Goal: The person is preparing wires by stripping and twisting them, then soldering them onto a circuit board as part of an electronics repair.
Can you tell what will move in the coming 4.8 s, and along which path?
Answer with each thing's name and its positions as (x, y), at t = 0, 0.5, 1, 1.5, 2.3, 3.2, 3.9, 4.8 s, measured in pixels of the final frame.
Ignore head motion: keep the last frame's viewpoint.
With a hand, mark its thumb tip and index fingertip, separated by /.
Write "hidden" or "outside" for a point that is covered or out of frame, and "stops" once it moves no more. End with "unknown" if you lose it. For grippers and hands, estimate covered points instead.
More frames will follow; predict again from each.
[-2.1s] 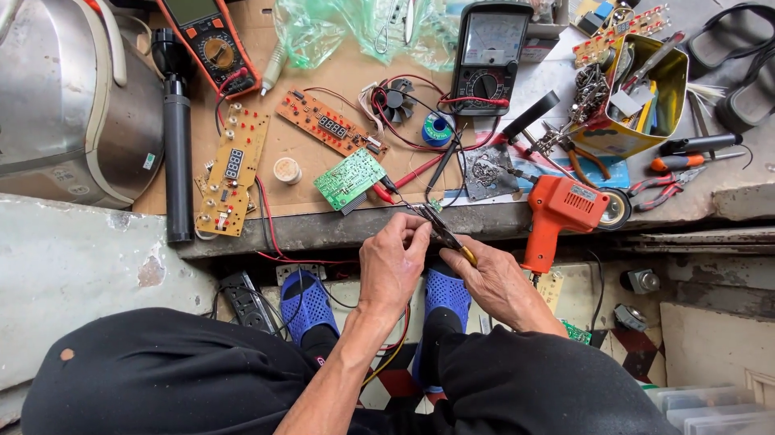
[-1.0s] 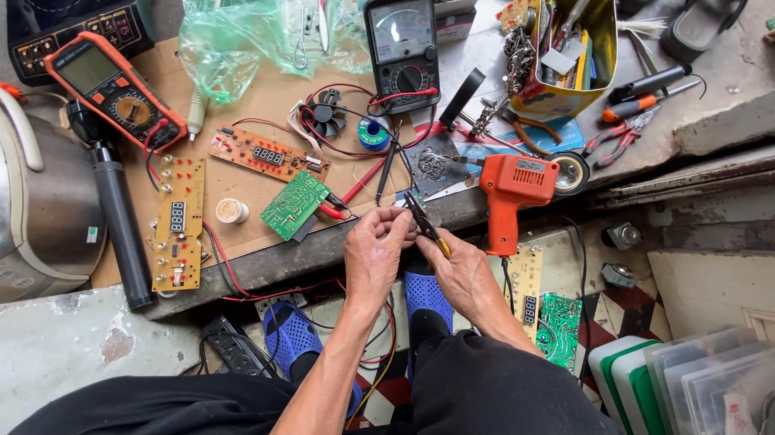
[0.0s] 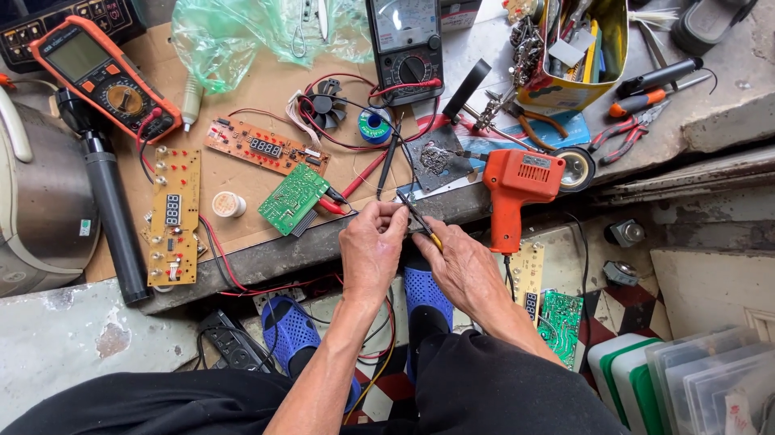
yellow-handled wire stripper: (423, 224) (396, 192) (469, 192) (470, 205) (458, 213) (431, 235) stops
thin black wire: (398, 201) (385, 233) (420, 238) (412, 251) (418, 260) (405, 253) (406, 253) (412, 254)
left hand: (404, 213)/(406, 211) (364, 189)/(365, 189) (414, 237)/(411, 221) (400, 243)/(414, 242) (414, 262)/(412, 252) (406, 214)/(400, 208) (407, 215)/(401, 210) (405, 222)/(398, 215)
right hand: (418, 238)/(423, 221) (386, 207)/(388, 212) (434, 231)/(434, 204) (433, 250)/(434, 219) (426, 255)/(427, 229) (423, 259)/(411, 247) (430, 260)/(421, 241) (436, 252)/(431, 243)

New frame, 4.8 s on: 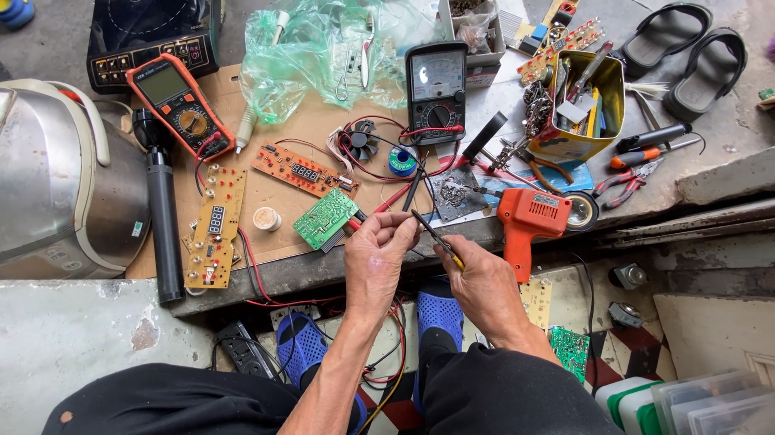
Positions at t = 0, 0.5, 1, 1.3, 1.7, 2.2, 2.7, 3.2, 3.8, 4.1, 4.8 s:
yellow-handled wire stripper: (441, 242) (466, 257) (481, 236) (468, 240) (468, 240) (405, 210) stops
thin black wire: (419, 250) (422, 250) (411, 249) (412, 252) (412, 254) (396, 241) (440, 256) (452, 265) (455, 264) stops
left hand: (415, 222)/(409, 217) (413, 234)/(412, 229) (397, 242)/(393, 236) (399, 242)/(395, 236) (406, 240)/(401, 233) (408, 249)/(409, 244) (439, 272)/(440, 263) (443, 273)/(442, 260) (454, 274)/(447, 266) (450, 268)/(443, 261) (453, 270)/(459, 270)
right hand: (440, 252)/(436, 245) (455, 247)/(453, 243) (467, 244)/(461, 251) (455, 249)/(449, 260) (452, 253)/(453, 247) (429, 230)/(430, 204) (455, 294)/(448, 259) (461, 291)/(456, 268) (476, 282)/(467, 260) (475, 281)/(470, 270) (470, 280)/(469, 270)

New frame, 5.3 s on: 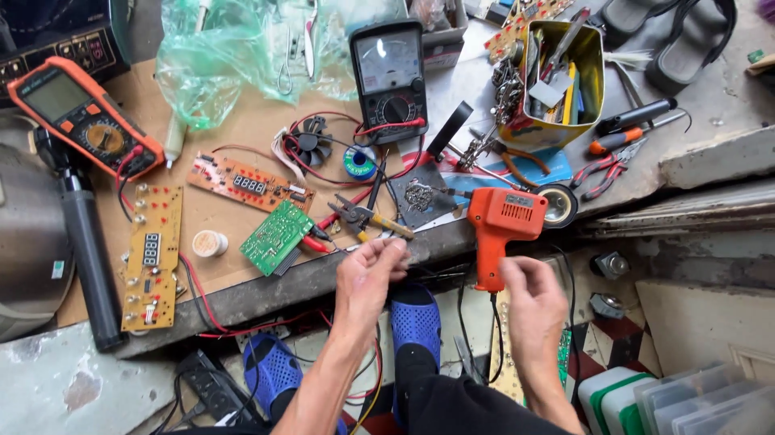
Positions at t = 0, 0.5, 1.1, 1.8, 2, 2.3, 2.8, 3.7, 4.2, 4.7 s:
orange soldering gun: (504, 220) (510, 227) (493, 242) stops
thin black wire: (394, 237) (402, 205) (416, 207) (415, 205) (415, 205) (414, 206) (415, 207) (425, 216) (419, 210) (420, 210)
left hand: (400, 248)/(406, 247) (401, 213)/(403, 213) (411, 214)/(409, 214) (406, 209)/(405, 212) (406, 209)/(405, 211) (405, 208)/(404, 212) (407, 208)/(406, 213) (418, 222)/(416, 222) (411, 214)/(416, 220) (410, 211)/(415, 218)
right hand: (494, 271)/(495, 263) (483, 250)/(475, 259) (459, 265)/(470, 246) (463, 258)/(459, 256) stops

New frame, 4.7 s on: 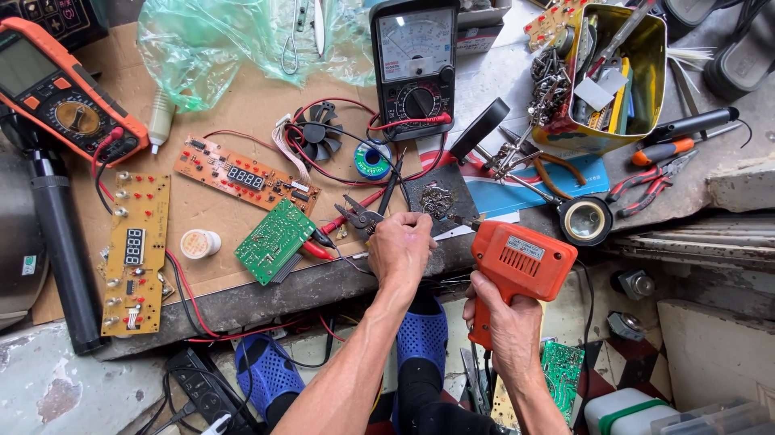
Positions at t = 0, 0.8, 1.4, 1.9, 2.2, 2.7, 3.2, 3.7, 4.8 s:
thin black wire: (432, 216) (434, 216) (433, 216) (431, 220) (429, 237) (440, 232) (437, 214) stops
left hand: (422, 218)/(426, 224) (423, 217)/(428, 224) (423, 219)/(428, 225) (425, 228)/(429, 225) (425, 249)/(423, 239) (432, 239)/(434, 233) (426, 222)/(424, 222) stops
right hand: (479, 279)/(476, 274) (478, 279)/(474, 274) (478, 279)/(475, 273) (496, 282)/(488, 272) (495, 284)/(481, 278) (497, 283)/(489, 273) (490, 278)/(488, 265) (483, 274)/(482, 267) (481, 275)/(479, 270)

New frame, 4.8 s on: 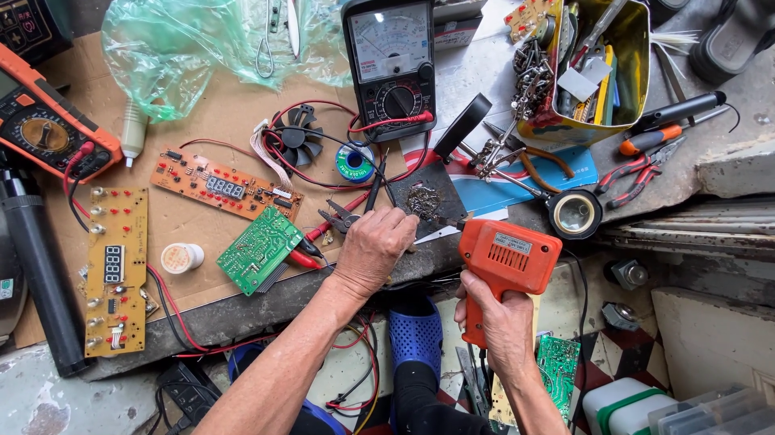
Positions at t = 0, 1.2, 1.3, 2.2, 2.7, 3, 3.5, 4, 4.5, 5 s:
orange soldering gun: (506, 260) (520, 255) (513, 249) (458, 266) stops
small green circuit board: (260, 250) (260, 250) (260, 250) (260, 250) (260, 250) (246, 269) (223, 299) (263, 302) (270, 305) (271, 300)
thin black wire: (420, 217) (424, 223) (419, 234) outside hidden hidden hidden hidden hidden hidden
left hand: (406, 227)/(410, 223) (414, 232)/(416, 225) (416, 245)/(417, 241) outside unknown
right hand: (469, 277)/(468, 273) (488, 271)/(477, 270) (481, 264)/(472, 270) outside unknown

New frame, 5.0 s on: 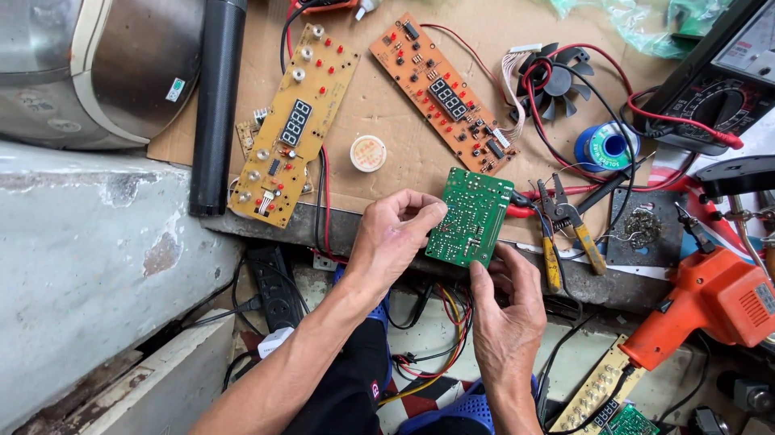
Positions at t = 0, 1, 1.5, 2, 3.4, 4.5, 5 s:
left hand: (439, 211)/(442, 216) (441, 204)/(443, 207) (437, 206)/(438, 208) (436, 201)/(436, 203) (467, 182)/(462, 181) (446, 188)/(442, 179) (444, 189)/(441, 180)
right hand: (477, 273)/(495, 244) (463, 272)/(501, 227) (462, 272)/(499, 225) (464, 271)/(501, 226) (492, 243)/(515, 238) (492, 241)/(509, 237) (492, 241)/(508, 241)

